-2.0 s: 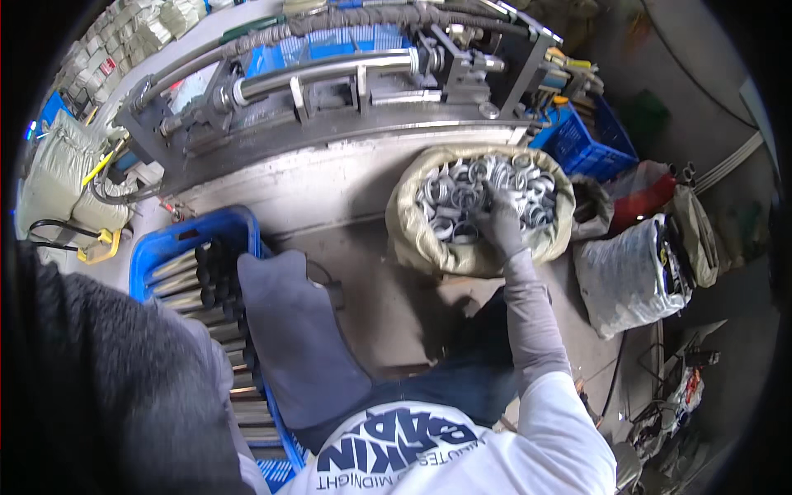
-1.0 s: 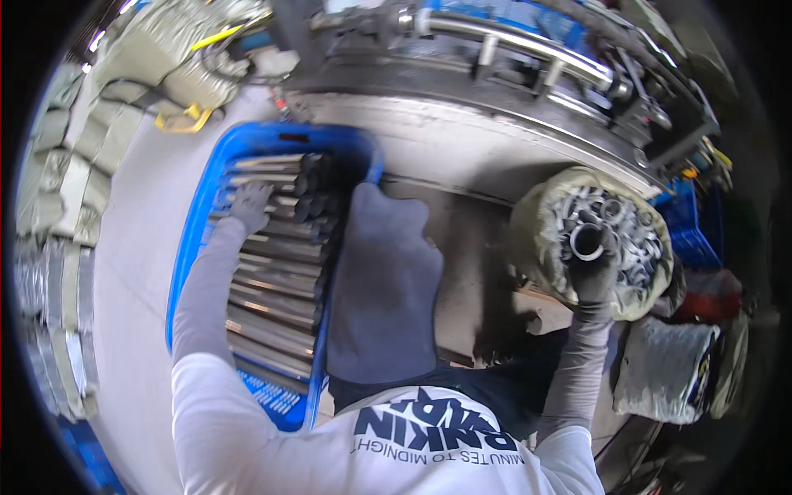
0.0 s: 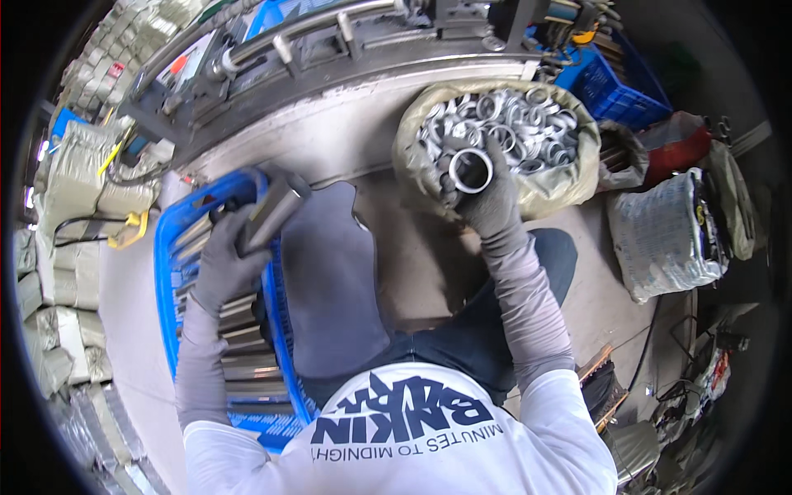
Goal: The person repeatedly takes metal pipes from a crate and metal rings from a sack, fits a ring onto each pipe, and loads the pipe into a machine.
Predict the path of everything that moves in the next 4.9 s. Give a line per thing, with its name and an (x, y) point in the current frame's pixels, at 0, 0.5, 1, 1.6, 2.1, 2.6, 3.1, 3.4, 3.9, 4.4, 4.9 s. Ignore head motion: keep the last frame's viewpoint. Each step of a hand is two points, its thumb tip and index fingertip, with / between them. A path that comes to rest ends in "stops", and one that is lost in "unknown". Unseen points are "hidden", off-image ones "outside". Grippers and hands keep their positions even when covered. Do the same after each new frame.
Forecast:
shiny steel pipe: (251, 238) (315, 223) (299, 221) (308, 219) (321, 200) (218, 112) (304, 205) (309, 213) (312, 215) (316, 214) (307, 219)
silver metal ring: (470, 171) (451, 171) (412, 185) (411, 189) (436, 194) (323, 230) (226, 267) (226, 261) (224, 257) (229, 256) (217, 274)
silver metal ring: hidden hidden hidden hidden hidden hidden (463, 151) (424, 148) (410, 180) (408, 182) (400, 174)
left hand: (264, 252)/(254, 205) (347, 241)/(343, 194) (337, 237)/(331, 192) (355, 246)/(343, 198) (358, 271)/(343, 225) (250, 153)/(239, 117) (328, 225)/(321, 183) (336, 230)/(330, 191) (346, 234)/(335, 195) (346, 233)/(341, 188) (320, 241)/(318, 199)
right hand: (495, 138)/(448, 141) (472, 142)/(427, 149) (411, 175)/(409, 163) (407, 167)/(389, 172) (425, 174)/(412, 174) (461, 155)/(461, 141) (473, 153)/(463, 130) (431, 148)/(434, 131) (418, 167)/(396, 164) (418, 165)/(404, 156) (474, 181)/(482, 168)

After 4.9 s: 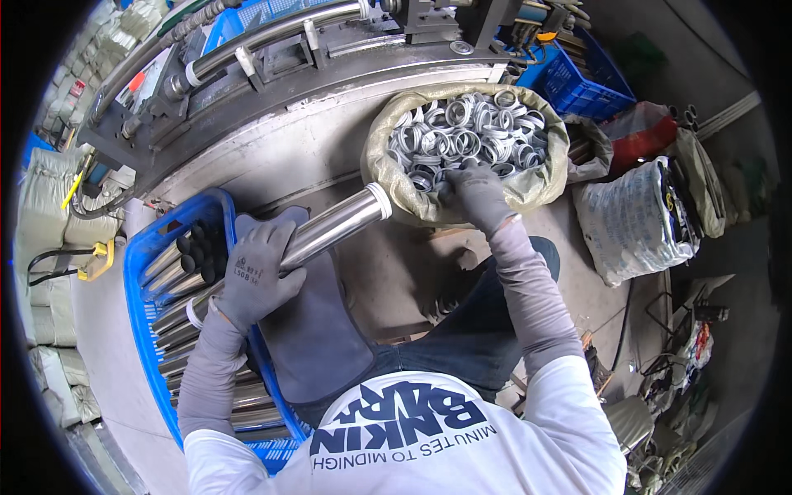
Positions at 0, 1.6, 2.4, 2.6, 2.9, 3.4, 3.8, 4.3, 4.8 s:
shiny steel pipe: (283, 252) (272, 30) stops
shiny steel pipe: hidden hidden (193, 306) (185, 305) (189, 284) (310, 245) (306, 243) (286, 215) (305, 241)
silver metal ring: (196, 314) (184, 80) (189, 77) stops
silver metal ring: (379, 200) (364, 6) stops
silver metal ring: hidden (493, 156) (463, 177) (428, 187) (429, 196) (417, 212) (404, 218) (420, 194) (211, 293)
left hand: (297, 270)/(290, 227) (283, 44)/(282, 13) (201, 314)/(197, 285) (192, 318)/(190, 288) (195, 303)/(187, 270) (339, 261)/(327, 214) (345, 260)/(328, 218) (268, 246)/(254, 210) (321, 248)/(309, 218)
right hand: (445, 191)/(451, 177) (512, 137)/(483, 127) (453, 180)/(452, 144) (441, 164)/(418, 159) (447, 166)/(411, 167) (408, 196)/(396, 192) (408, 193)/(391, 195) (416, 164)/(391, 172) (448, 140)/(449, 130)

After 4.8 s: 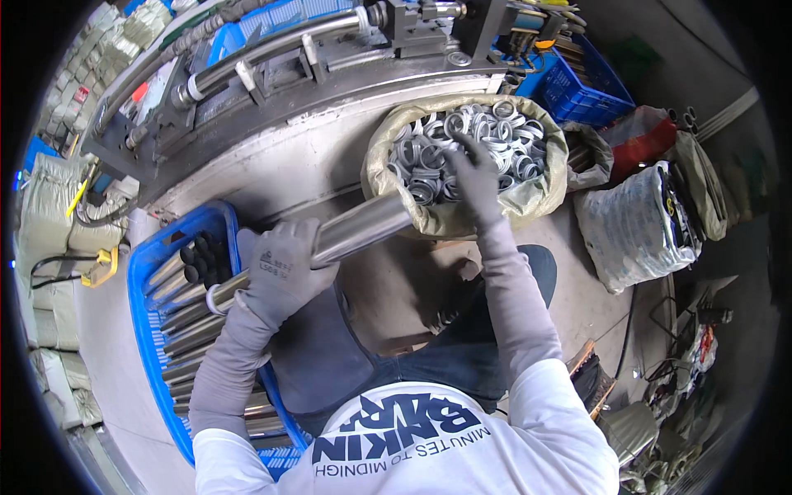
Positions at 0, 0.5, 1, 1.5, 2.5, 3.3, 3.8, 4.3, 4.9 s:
shiny steel pipe: (309, 251) (317, 256) (310, 252) (304, 263) (310, 125) (278, 31) (298, 36) (281, 43) (281, 43)
shiny steel pipe: hidden hidden hidden hidden hidden hidden hidden (206, 329) (288, 266)
silver metal ring: (215, 299) (214, 294) (212, 296) (210, 313) (197, 157) (181, 76) (207, 75) (205, 78) (203, 82)
silver metal ring: hidden (426, 221) (411, 216) (404, 220) (429, 106) (380, 7) (385, 13) (375, 19) (375, 19)
silver metal ring: hidden hidden hidden hidden (491, 188) (485, 188) (494, 187) (469, 190) (404, 217)
left hand: (326, 258)/(314, 229) (343, 263)/(330, 237) (335, 266)/(328, 226) (309, 285)/(300, 244) (306, 146)/(308, 101) (278, 44)/(277, 14) (267, 66)/(273, 35) (221, 334)/(218, 306) (308, 278)/(301, 240)
right hand: (451, 152)/(453, 141) (429, 201)/(403, 198) (415, 190)/(396, 191) (494, 160)/(500, 152) (507, 169)/(480, 168) (475, 196)/(480, 169) (487, 178)/(480, 160) (480, 170)/(456, 164) (412, 190)/(387, 197)

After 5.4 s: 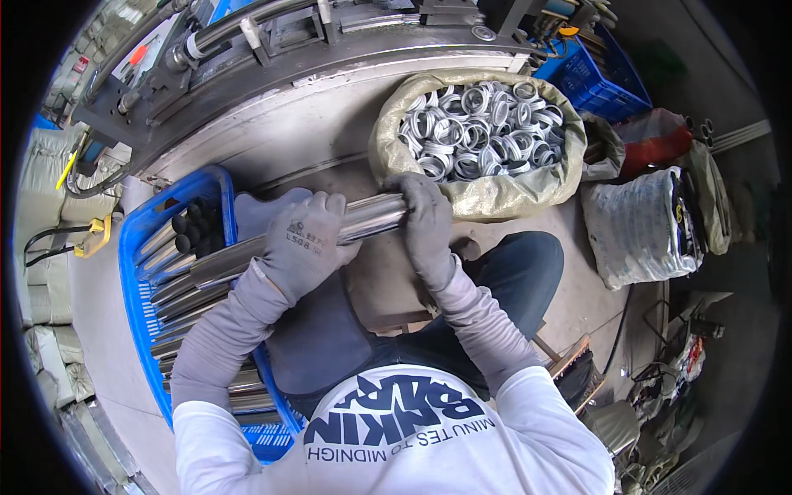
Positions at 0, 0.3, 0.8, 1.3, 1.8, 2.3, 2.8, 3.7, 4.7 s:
shiny steel pipe: (304, 236) (311, 212) (190, 120) (319, 220) (323, 225) (330, 241) (333, 242) (329, 228) (282, 2)
silver metal ring: (406, 208) (423, 196) (259, 230) (211, 275) (211, 273) (211, 265) (211, 265) (214, 266) (169, 63)
silver metal ring: hidden hidden hidden (476, 156) (445, 175) (473, 183) (472, 186) (446, 199) outside
left hand: (352, 241)/(336, 216) (368, 260)/(354, 213) (222, 153)/(215, 125) (326, 241)/(319, 194) (329, 248)/(325, 200) (335, 260)/(335, 213) (331, 263)/(333, 215) (333, 249)/(332, 201) (279, 20)/outside
right hand: (412, 185)/(389, 185) (422, 178)/(407, 173) (438, 131)/(463, 110) (497, 132)/(462, 120) (456, 159)/(438, 149) (493, 153)/(464, 152) (492, 155)/(461, 154) (456, 177)/(427, 176) (480, 147)/(476, 133)

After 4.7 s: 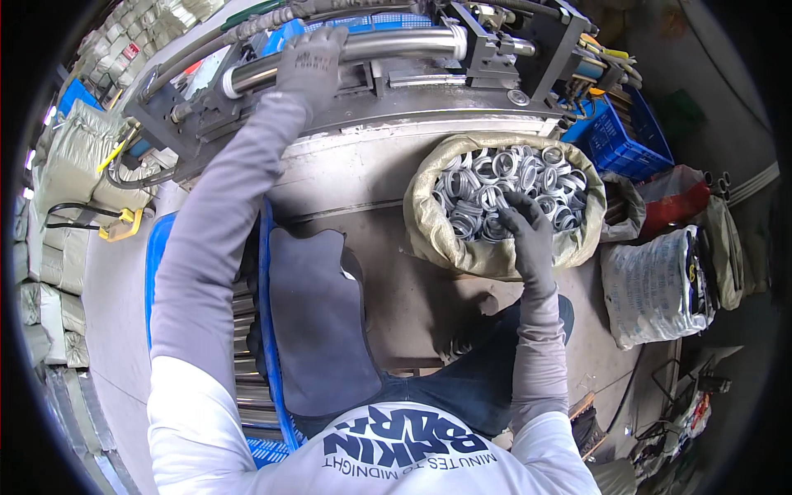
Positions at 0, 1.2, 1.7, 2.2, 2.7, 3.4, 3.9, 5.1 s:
shiny steel pipe: hidden hidden (211, 329) (330, 283) (330, 287) (277, 193) (349, 260) (352, 273)
silver metal ring: (230, 83) hidden hidden (255, 75) stops
silver metal ring: (459, 43) (437, 43) stops
silver metal ring: hidden (529, 221) (478, 245) (427, 264) (424, 275) (417, 237) (250, 306) (250, 299)
silver metal ring: hidden hidden hidden hidden hidden hidden (476, 213) (456, 252)
left hand: (338, 65)/(345, 32) (204, 303)/(200, 273) (223, 343)/(222, 311) (371, 296)/(366, 254) (378, 295)/(368, 271) (235, 189)/(253, 164) (356, 279)/(350, 236) (377, 291)/(370, 252)
right hand: (509, 210)/(507, 196) (524, 210)/(556, 185) (519, 227)/(502, 211) (440, 248)/(418, 228) (428, 253)/(411, 251) (454, 210)/(457, 190) (467, 236)/(474, 225) (460, 228)/(443, 230)

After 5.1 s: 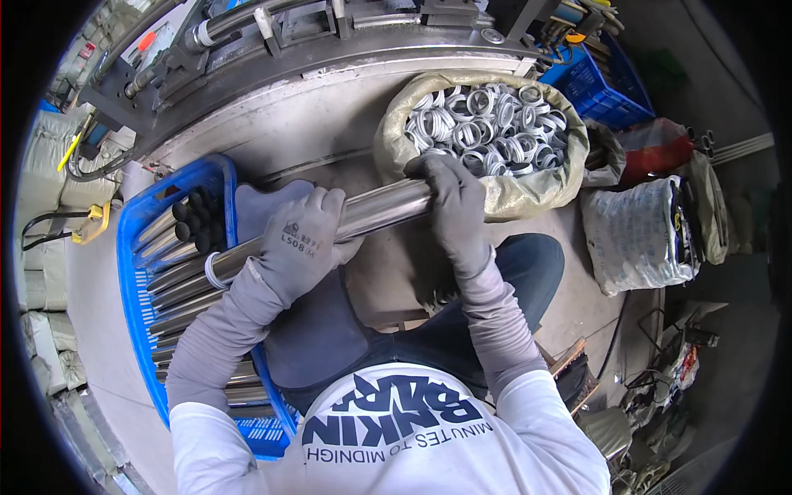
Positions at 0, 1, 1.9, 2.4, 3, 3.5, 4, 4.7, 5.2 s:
shiny steel pipe: (322, 226) (320, 225) outside outside stops
shiny steel pipe: hidden hidden hidden hidden (198, 349) (244, 243) (317, 230) (309, 193) (324, 201)
silver metal ring: (215, 270) (211, 275) (182, 43) (205, 37) stops
silver metal ring: (432, 193) (430, 183) outside outside stops
silver metal ring: hidden (513, 129) (498, 164) (490, 162) (489, 172) (442, 176) (428, 195) (453, 176) (221, 264)
left hand: (350, 243)/(338, 201) (309, 253)/(303, 210) (291, 0)/outside (268, 53)/(279, 18) (210, 362)/(202, 321) (255, 259)/(246, 216) (348, 237)/(338, 212) (320, 239)/(311, 192) (319, 216)/(309, 178)
right hand: (435, 164)/(415, 169) (517, 128)/(495, 113) (518, 145)/(484, 145) (510, 156)/(484, 133) (505, 158)/(480, 144) (468, 145)/(421, 146) (432, 175)/(409, 175) (443, 157)/(426, 149) (497, 122)/(524, 110)

